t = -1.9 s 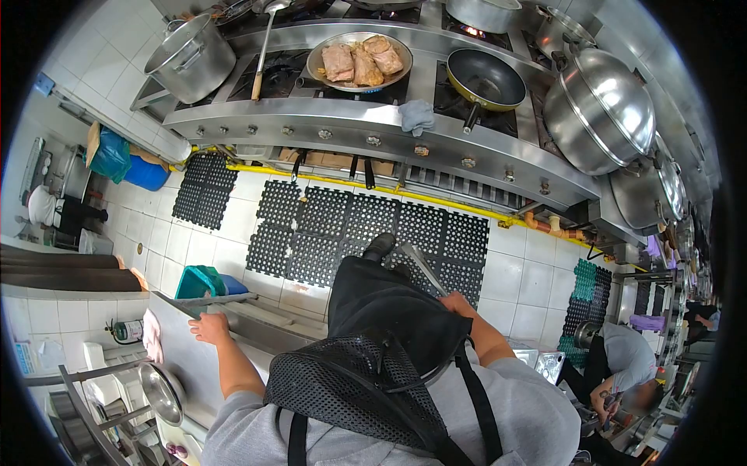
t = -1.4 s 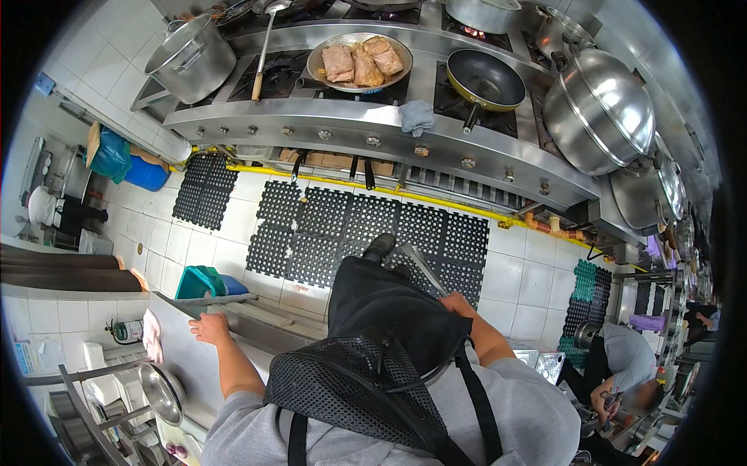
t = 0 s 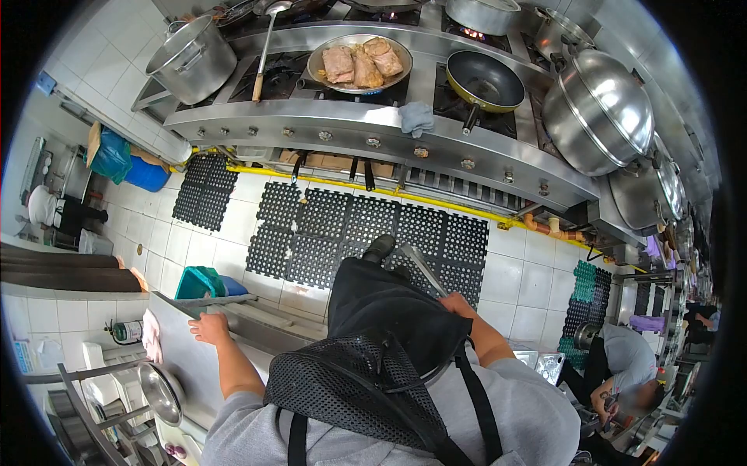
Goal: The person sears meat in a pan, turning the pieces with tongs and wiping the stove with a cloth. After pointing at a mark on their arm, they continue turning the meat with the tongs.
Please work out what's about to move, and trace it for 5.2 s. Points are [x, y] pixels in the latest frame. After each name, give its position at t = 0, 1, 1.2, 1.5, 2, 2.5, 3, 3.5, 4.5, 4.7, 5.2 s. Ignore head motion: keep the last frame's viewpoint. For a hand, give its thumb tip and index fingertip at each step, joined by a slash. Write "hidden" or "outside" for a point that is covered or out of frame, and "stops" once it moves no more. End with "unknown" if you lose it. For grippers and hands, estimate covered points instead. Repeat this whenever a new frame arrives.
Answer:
long metal tongs: [424, 269] [423, 274] [421, 268] [419, 256] [425, 253] [423, 252] [421, 253] [405, 215] [384, 89] [369, 84] [352, 77]
left hand: [213, 313]/[205, 316] [215, 315]/[204, 315] [215, 314]/[204, 315] [214, 315]/[202, 315] [215, 315]/[197, 312] [214, 316]/[196, 311] [214, 316]/[197, 312] [215, 315]/[198, 312] [252, 248]/[244, 249] [255, 218]/[251, 219] [252, 183]/[250, 184]
right hand: [434, 302]/[443, 298] [437, 304]/[447, 310] [438, 300]/[447, 303] [439, 285]/[443, 285] [442, 279]/[452, 280] [440, 286]/[442, 282] [439, 288]/[447, 281] [423, 246]/[434, 251] [387, 88]/[388, 104] [374, 83]/[380, 97] [348, 78]/[354, 89]

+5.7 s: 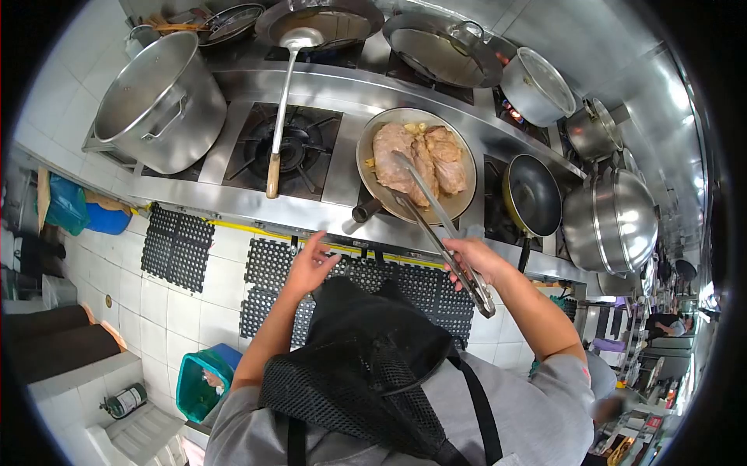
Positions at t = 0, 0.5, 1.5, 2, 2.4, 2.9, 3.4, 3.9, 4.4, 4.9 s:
long metal tongs: [444, 236] [434, 232] [435, 240] [450, 256] [442, 234] [425, 228] [450, 229] [472, 227] [440, 226] [470, 237]
large pale pink piece of meat: [393, 157] [393, 157] [403, 158] [401, 161] [398, 162] [395, 162] [392, 167] [393, 169] [404, 162] [405, 171]
left hand: [336, 258]/[323, 231] [382, 215]/[374, 202] [382, 219]/[372, 203] [386, 220]/[374, 205] [396, 230]/[383, 210] [397, 232]/[385, 214] stops
right hand: [444, 237]/[443, 252] [431, 231]/[431, 245] [453, 236]/[419, 240] [463, 254]/[435, 263] [444, 260]/[466, 239] [427, 250]/[449, 217] [454, 253]/[449, 236] [479, 264]/[479, 247] [458, 248]/[465, 238] [472, 271]/[479, 259]

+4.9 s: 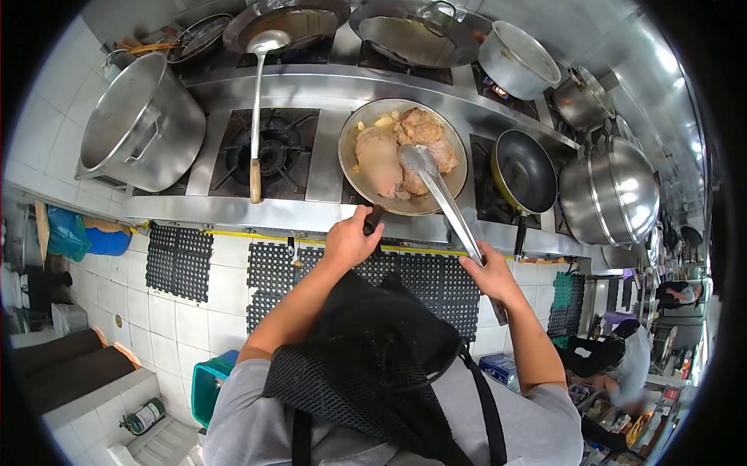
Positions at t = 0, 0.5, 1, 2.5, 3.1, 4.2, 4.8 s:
long metal tongs: [456, 221] [435, 226] [440, 218] [430, 214] [469, 217] [506, 221] [492, 215]
left hand: [381, 223]/[368, 208] [381, 225]/[369, 208] [379, 221]/[368, 207] [379, 223]/[368, 207] [366, 213]/[356, 200] stops
right hand: [461, 256]/[469, 243] [441, 248]/[456, 221] [448, 235]/[448, 237] [453, 242]/[455, 223] [480, 252]/[485, 231] [510, 234]/[506, 235] [498, 222]/[497, 229]

